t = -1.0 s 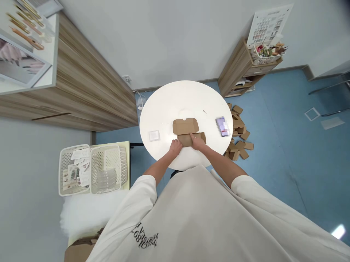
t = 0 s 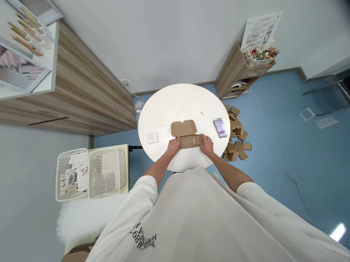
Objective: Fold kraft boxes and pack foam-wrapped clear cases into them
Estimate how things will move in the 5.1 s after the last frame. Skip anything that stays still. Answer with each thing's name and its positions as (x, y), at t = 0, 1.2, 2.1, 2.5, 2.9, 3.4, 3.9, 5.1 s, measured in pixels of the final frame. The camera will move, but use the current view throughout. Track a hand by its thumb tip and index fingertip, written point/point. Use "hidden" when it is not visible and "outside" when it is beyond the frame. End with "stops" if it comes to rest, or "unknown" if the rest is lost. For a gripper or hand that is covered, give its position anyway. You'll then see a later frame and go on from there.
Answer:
foam-wrapped clear case: (153, 138) (153, 138) (153, 138) (153, 138) (152, 138) (153, 138) (174, 136) (185, 143)
left hand: (178, 150)/(180, 137) (178, 150)/(180, 137) (177, 150)/(180, 137) (178, 149)/(178, 138) (152, 139)/(148, 138) (153, 140)/(149, 140) (169, 138)/(169, 135) (173, 135)/(171, 133)
right hand: (202, 144)/(203, 134) (195, 144)/(193, 143) (192, 145)/(192, 139) (191, 148)/(188, 136) (191, 147)/(188, 136) (190, 147)/(188, 136) (191, 147)/(188, 136) (194, 140)/(195, 131)

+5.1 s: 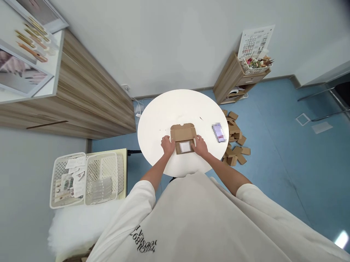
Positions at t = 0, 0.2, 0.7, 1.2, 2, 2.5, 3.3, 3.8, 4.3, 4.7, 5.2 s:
brown kraft box: (184, 138) (184, 138) (183, 139) (182, 143) (182, 146) (183, 146) (183, 140) (183, 140) (182, 139) (182, 140) (180, 143)
left hand: (172, 139)/(171, 137) (168, 135)/(169, 135) (167, 132)/(174, 136) (166, 133)/(174, 136) (174, 151)/(175, 145) (177, 155)/(176, 145) (174, 141)/(173, 137) (174, 141)/(176, 136) (176, 146)/(175, 137) (174, 148)/(174, 137) (173, 148)/(173, 141)
right hand: (193, 144)/(194, 135) (196, 135)/(198, 131) (198, 130)/(193, 134) (199, 130)/(191, 133) (191, 148)/(190, 143) (190, 152)/(189, 144) (193, 140)/(192, 135) (192, 140)/(190, 133) (190, 143)/(190, 135) (188, 146)/(190, 135) (188, 147)/(189, 139)

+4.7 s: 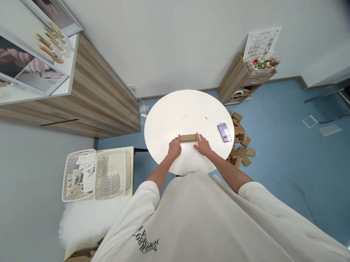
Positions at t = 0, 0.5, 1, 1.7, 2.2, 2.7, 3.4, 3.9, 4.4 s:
brown kraft box: (188, 138) (186, 141) (186, 146) (186, 147) (192, 144) (210, 142) (255, 138) hidden hidden
left hand: (180, 146)/(180, 135) (180, 146)/(179, 139) (177, 158)/(179, 150) (181, 152)/(178, 144) (187, 150)/(183, 140) (206, 147)/(199, 138) (251, 144)/(246, 134) (255, 140)/(250, 129) unknown
right hand: (194, 144)/(196, 134) (194, 145)/(195, 138) (194, 154)/(193, 148) (193, 150)/(195, 145) (199, 149)/(202, 143) (219, 146)/(219, 140) (266, 141)/(267, 136) (269, 141)/(266, 137) (259, 142)/(255, 138)

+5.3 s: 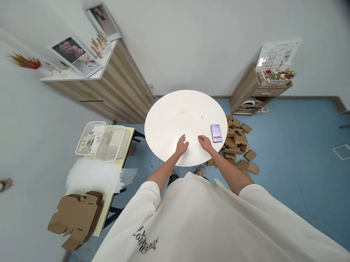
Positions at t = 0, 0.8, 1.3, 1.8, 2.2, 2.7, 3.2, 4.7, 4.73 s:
clear hinged plastic case: hidden hidden hidden hidden hidden hidden (103, 146) (182, 139) (182, 139)
left hand: (188, 142)/(185, 135) (142, 147)/(142, 140) (128, 153)/(129, 148) (107, 154)/(109, 147) (101, 156)/(102, 147) (100, 157)/(102, 148) (99, 155)/(101, 147) (179, 146)/(180, 141) (179, 146)/(181, 141)
right hand: (199, 139)/(198, 137) (151, 144)/(151, 142) (139, 147)/(137, 146) (113, 146)/(111, 145) (107, 147)/(107, 146) (107, 146)/(109, 145) (105, 140)/(108, 139) (186, 144)/(185, 141) (186, 144)/(185, 141)

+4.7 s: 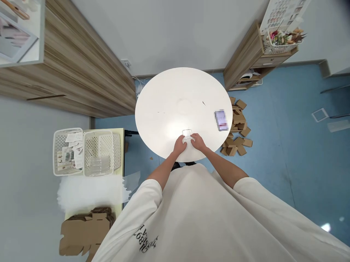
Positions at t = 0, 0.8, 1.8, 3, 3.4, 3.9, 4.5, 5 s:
clear hinged plastic case: (187, 135) (186, 135) (186, 133) (184, 130) (183, 130) (183, 128) stops
left hand: (185, 143)/(186, 136) (183, 137)/(183, 134) (183, 132)/(182, 132) (183, 141)/(181, 134) (182, 141)/(180, 135) (169, 145)/(166, 140) (119, 156)/(117, 149) (73, 164)/(71, 158)
right hand: (193, 140)/(190, 136) (191, 136)/(189, 135) (191, 135)/(189, 135) (188, 139)/(187, 134) (190, 141)/(189, 135) (184, 136)/(180, 133) (129, 148)/(125, 146) (81, 156)/(79, 154)

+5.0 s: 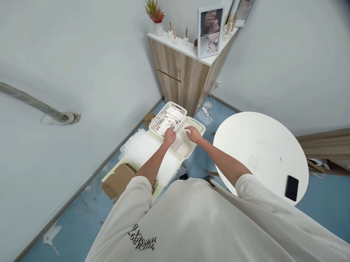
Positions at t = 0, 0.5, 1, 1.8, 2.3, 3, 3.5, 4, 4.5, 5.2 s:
white press-on nail card: hidden hidden hidden (165, 124) (166, 124) (212, 135) (248, 166) (255, 174) (256, 172) (254, 171)
left hand: (175, 133)/(175, 127) (168, 126)/(166, 123) (166, 125)/(165, 121) (163, 128)/(163, 124) (161, 123)/(161, 122) (208, 135)/(209, 132) (244, 163)/(245, 164) (249, 173)/(250, 173) (249, 174)/(250, 171) (248, 173)/(249, 168)
right hand: (188, 132)/(184, 129) (180, 126)/(176, 125) (178, 126)/(175, 124) (176, 126)/(173, 125) (175, 127)/(172, 124) unknown

